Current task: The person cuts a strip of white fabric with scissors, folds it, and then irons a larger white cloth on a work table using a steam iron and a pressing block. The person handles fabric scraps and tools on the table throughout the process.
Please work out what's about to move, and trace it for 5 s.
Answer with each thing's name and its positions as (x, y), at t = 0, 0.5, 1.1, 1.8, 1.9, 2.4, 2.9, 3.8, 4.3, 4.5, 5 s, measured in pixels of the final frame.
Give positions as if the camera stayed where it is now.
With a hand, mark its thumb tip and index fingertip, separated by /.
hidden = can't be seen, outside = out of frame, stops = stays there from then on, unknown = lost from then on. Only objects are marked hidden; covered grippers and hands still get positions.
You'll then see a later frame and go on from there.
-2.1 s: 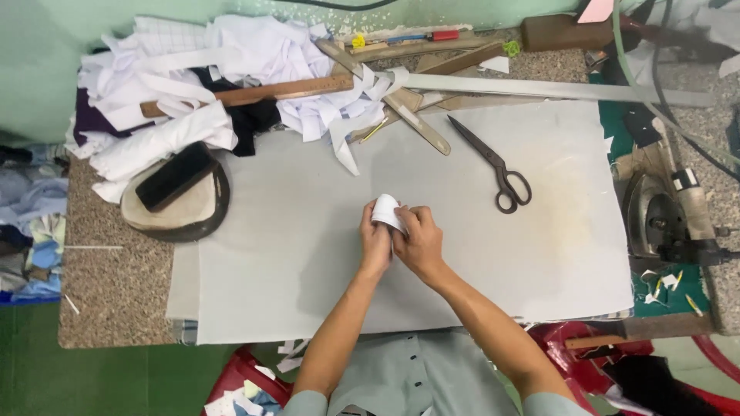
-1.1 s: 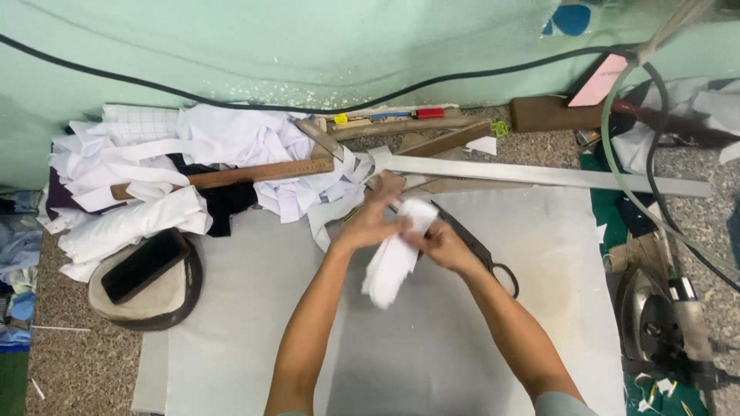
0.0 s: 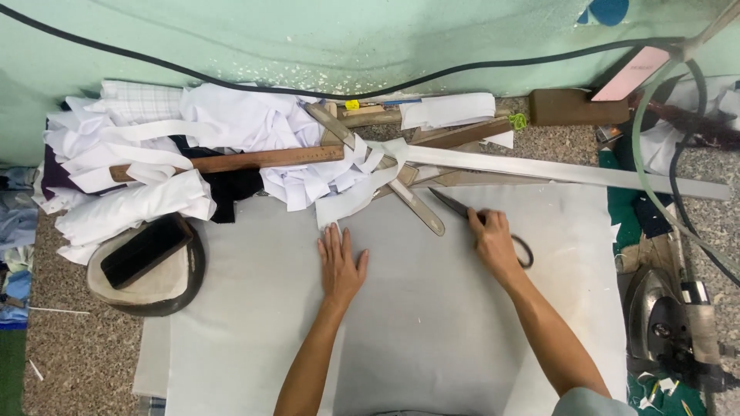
large black scissors: (480, 223) (498, 189) stops
small yellow pencil stubs: outside outside outside (667, 374) (686, 383) outside (591, 407) (469, 350) (415, 324) (401, 331) (440, 320)
left hand: (367, 250)/(347, 229) (351, 269)/(345, 245) (485, 346)/(489, 320) outside/(670, 389) outside/(665, 404) outside/(645, 406) (605, 401)/(618, 400) (544, 351)/(522, 338) (423, 314)/(430, 320) (406, 325)/(414, 325) (425, 305)/(458, 311)
right hand: (483, 225)/(470, 210) (353, 285)/(357, 263) outside (668, 382)/(678, 382) (682, 385)/(690, 384) outside (657, 398)/(667, 404) outside (519, 359)/(558, 355) (537, 362)/(570, 369) (482, 349)/(485, 330)

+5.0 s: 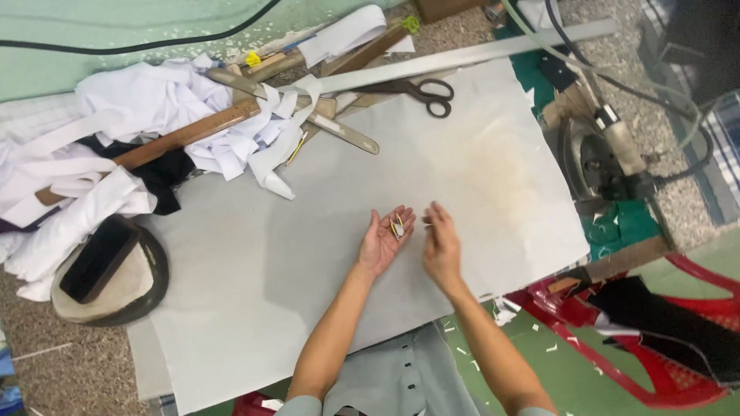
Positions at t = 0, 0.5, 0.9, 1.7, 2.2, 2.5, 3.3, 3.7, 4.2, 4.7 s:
small yellow pencil stubs: (397, 226) (352, 133) (317, 60) (286, 58) stops
crumpled white fabric piece: (150, 95) (150, 95) (150, 95) (180, 87) (44, 90) (269, 100) (358, 188) (484, 176) (463, 175) (271, 224)
left hand: (370, 210)/(402, 205) (348, 176)/(351, 162) (337, 203)/(316, 189) (200, 255)/(177, 243) (203, 261)/(177, 249) (208, 263)/(185, 251) (215, 265)/(187, 254) (246, 283)/(224, 277) (254, 281)/(231, 275) (279, 288)/(264, 245)
right hand: (432, 229)/(427, 210) (352, 153)/(350, 152) (304, 68)/(322, 38) (174, 107)/(168, 96) outside (275, 73)/(275, 87) (370, 197)/(386, 161) (536, 170)/(535, 161) (393, 153)/(397, 132) (193, 296)/(171, 295)

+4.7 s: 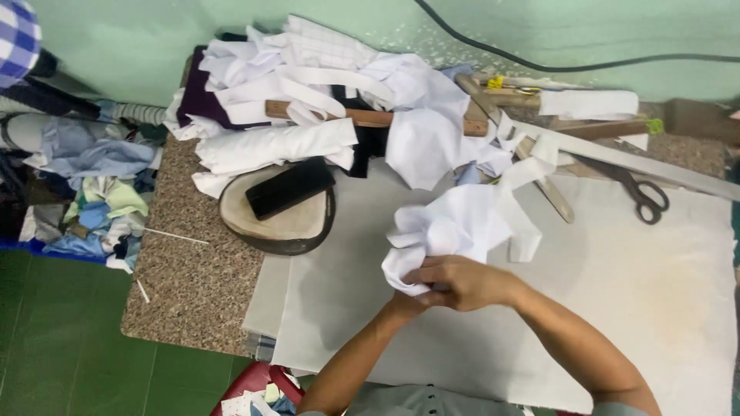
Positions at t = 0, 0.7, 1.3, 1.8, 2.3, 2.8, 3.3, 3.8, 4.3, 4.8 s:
crumpled white fabric piece: (439, 233) (393, 250) (421, 236) (414, 233) (426, 91) (378, 111) stops
small white fabric scrap: (422, 144) (550, 215) (549, 232) (549, 232) (549, 232) (468, 148) (426, 128) stops
long white cloth panel: (416, 87) (416, 87) (425, 102) (640, 179) (650, 274) (656, 332) (648, 333) (676, 339) (720, 361) (474, 325)
left hand: (402, 291)/(415, 246) (389, 271)/(378, 266) (431, 264)/(412, 243) (399, 238)/(388, 228) (487, 178)/(458, 139) (466, 165)/(452, 146) (576, 325)/(587, 288) (402, 240)/(377, 222) (434, 313)/(422, 289) (414, 344)/(398, 335)
right hand: (428, 287)/(407, 274) (635, 200)/(630, 200) (451, 143)/(465, 133) outside unknown

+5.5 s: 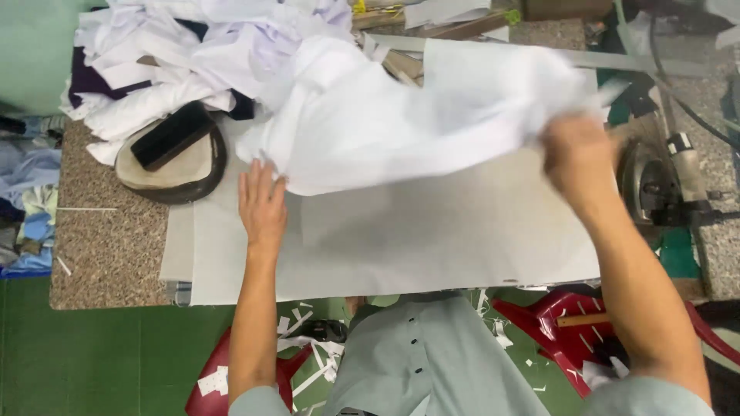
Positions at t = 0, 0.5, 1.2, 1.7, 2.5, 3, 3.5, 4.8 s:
long white cloth panel: (410, 121) (398, 231) (458, 134) (407, 297) (401, 237) (424, 240) (389, 251) (396, 255)
left hand: (272, 189)/(276, 189) (436, 239)/(440, 219) (246, 155)/(248, 148) (256, 314)/(241, 322) (285, 246)/(259, 230) (318, 286)/(298, 265) (278, 290)/(253, 274) (357, 244)/(334, 222)
right hand: (559, 147)/(560, 141) (533, 233)/(534, 229) (677, 111)/(677, 100) (538, 297)/(540, 302) (516, 233)/(533, 215) (552, 272)/(572, 254) (505, 277)/(520, 256) (639, 227)/(672, 213)

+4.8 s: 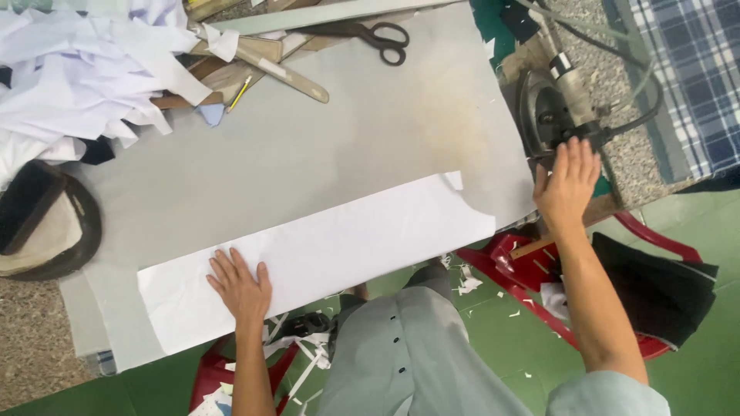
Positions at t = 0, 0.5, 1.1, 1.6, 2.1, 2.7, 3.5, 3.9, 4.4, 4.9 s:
steam iron: (557, 110) (554, 106) (421, 218) (143, 318) (143, 309) (351, 227) (423, 179) (427, 178) (363, 217) (176, 288)
left hand: (264, 264)/(233, 248) (500, 206)/(478, 176) (298, 261)/(271, 247) (119, 340)/(82, 351) (125, 337)/(80, 355) (263, 259)/(233, 241) (266, 254)/(237, 238) (266, 254)/(239, 237) (262, 261)/(239, 243) (104, 318)/(77, 321)
right hand: (532, 166)/(557, 145) (563, 93)/(576, 76) (416, 231)/(425, 201) (127, 333)/(135, 305) (117, 321)/(128, 296) (345, 227)/(359, 211) (422, 177)/(427, 144) (452, 207)/(445, 161) (356, 228)/(362, 203) (167, 305)/(164, 280)

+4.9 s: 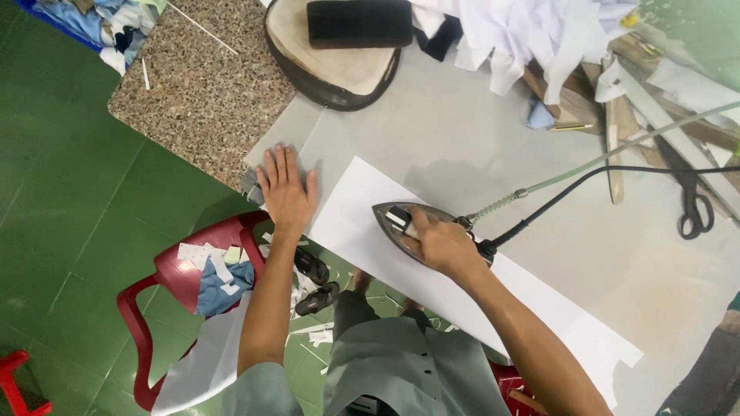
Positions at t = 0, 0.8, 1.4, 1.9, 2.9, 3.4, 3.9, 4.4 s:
steam iron: (416, 231) (338, 159) (456, 234) (573, 316) (582, 325) (641, 360) (666, 369) (615, 363)
left hand: (312, 172)/(289, 149) (280, 180)/(262, 155) (390, 207)/(381, 170) (395, 209)/(385, 173) (397, 212)/(388, 176) (396, 210)/(390, 174) (393, 208)/(383, 173) (507, 315)/(499, 280)
right hand: (403, 239)/(413, 214) (331, 162)/(345, 150) (457, 229)/(471, 229) (578, 311)/(596, 313) (590, 312)/(605, 314) (651, 346)/(661, 359) (674, 358)/(687, 365) (611, 369)/(623, 346)

